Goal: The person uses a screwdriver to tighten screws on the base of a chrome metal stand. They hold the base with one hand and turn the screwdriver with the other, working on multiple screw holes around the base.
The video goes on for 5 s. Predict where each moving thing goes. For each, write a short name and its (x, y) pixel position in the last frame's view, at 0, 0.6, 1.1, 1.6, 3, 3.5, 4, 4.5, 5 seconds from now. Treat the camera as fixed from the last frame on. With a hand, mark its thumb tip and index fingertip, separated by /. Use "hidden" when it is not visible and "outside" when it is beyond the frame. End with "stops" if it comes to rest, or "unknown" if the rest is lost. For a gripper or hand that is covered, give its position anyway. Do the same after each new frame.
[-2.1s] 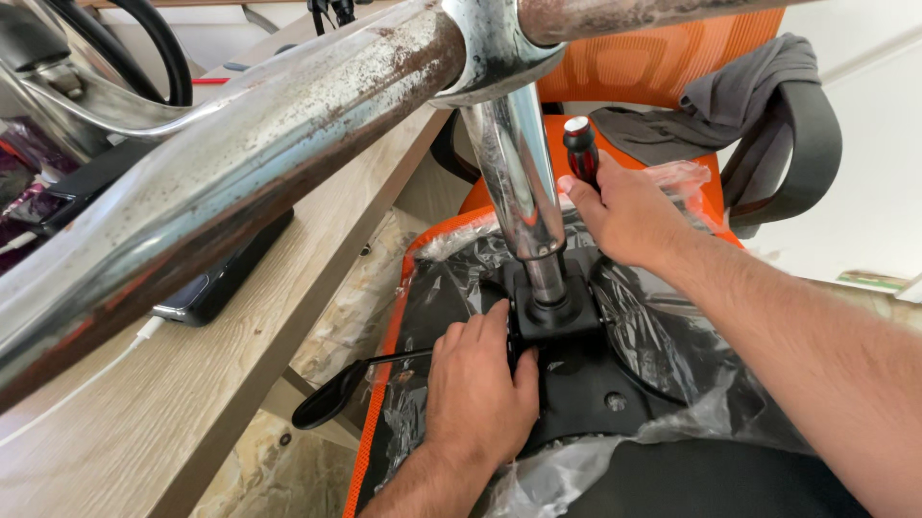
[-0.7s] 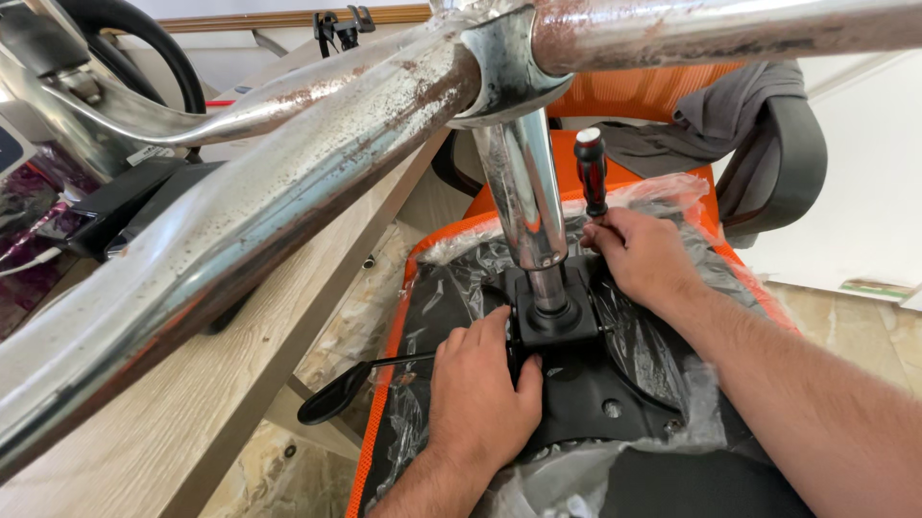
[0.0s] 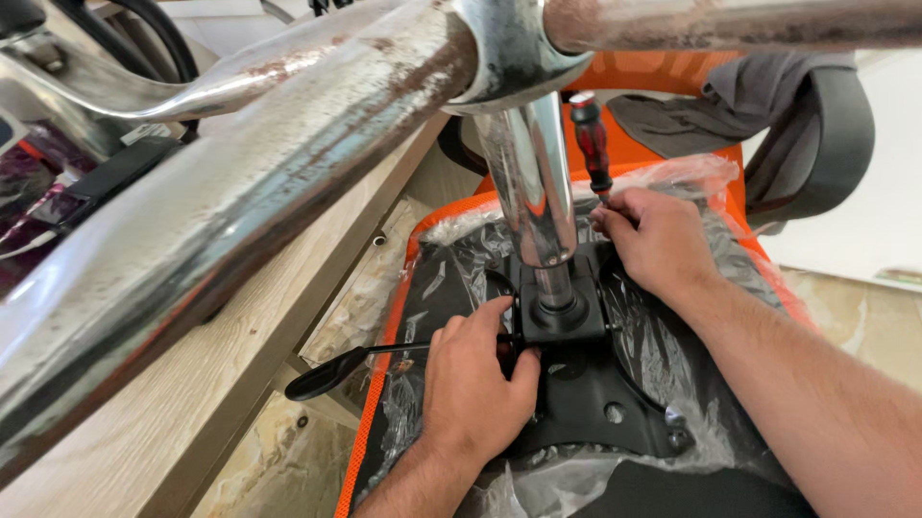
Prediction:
red and black screwdriver: (595, 158) (609, 178) (624, 168) (623, 167) (622, 170) (609, 178) (624, 172) (621, 172) (615, 172)
right hand: (600, 212)/(603, 214) (608, 227)/(606, 223) (613, 220)/(613, 224) (609, 229)/(621, 229) (603, 222)/(608, 230) (598, 231)/(616, 231) (607, 228)/(623, 235) (604, 230)/(625, 230) (601, 227)/(612, 222)

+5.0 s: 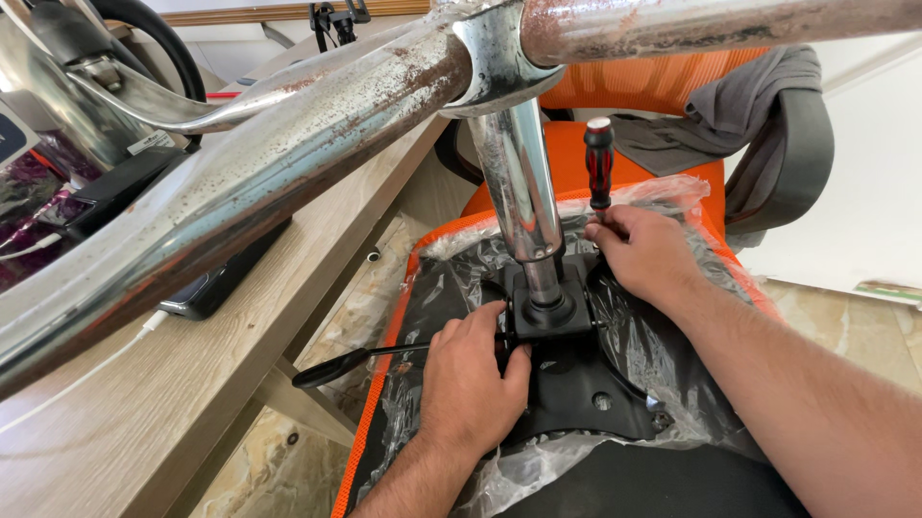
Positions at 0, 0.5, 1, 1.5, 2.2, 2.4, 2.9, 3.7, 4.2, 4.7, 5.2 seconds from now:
red and black screwdriver: (599, 180) (606, 177) (603, 183) (612, 178) (607, 171) (616, 171) (615, 176) (602, 179) (600, 180) (601, 183) (610, 177)
right hand: (588, 231)/(599, 227) (593, 228)/(606, 229) (588, 232)/(611, 231) (590, 232)/(611, 235) (596, 228)/(608, 232) (595, 231)/(602, 227) (604, 232)/(602, 228) (598, 238)/(609, 235) (598, 238)/(611, 239) (597, 239)/(615, 240) (597, 235)/(604, 229)

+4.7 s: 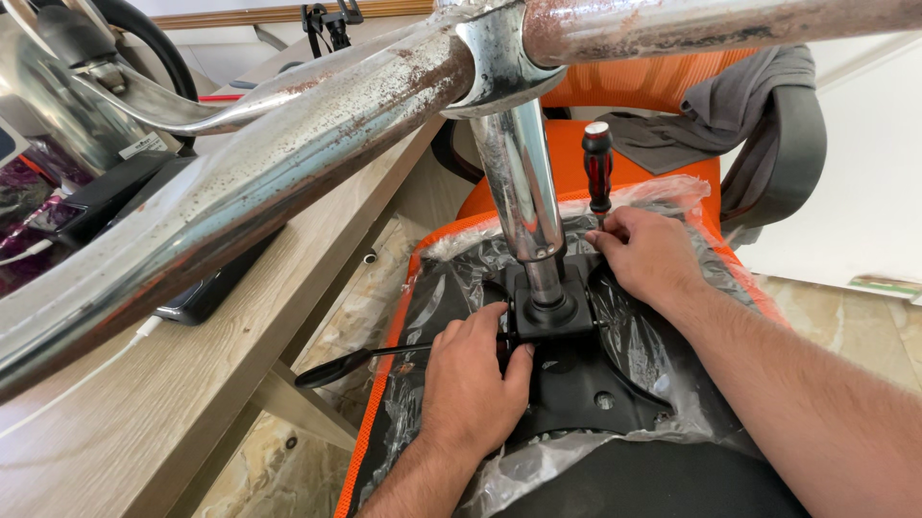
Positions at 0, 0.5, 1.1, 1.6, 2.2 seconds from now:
red and black screwdriver: (598, 183) (606, 176) (590, 189) (620, 181) (613, 176)

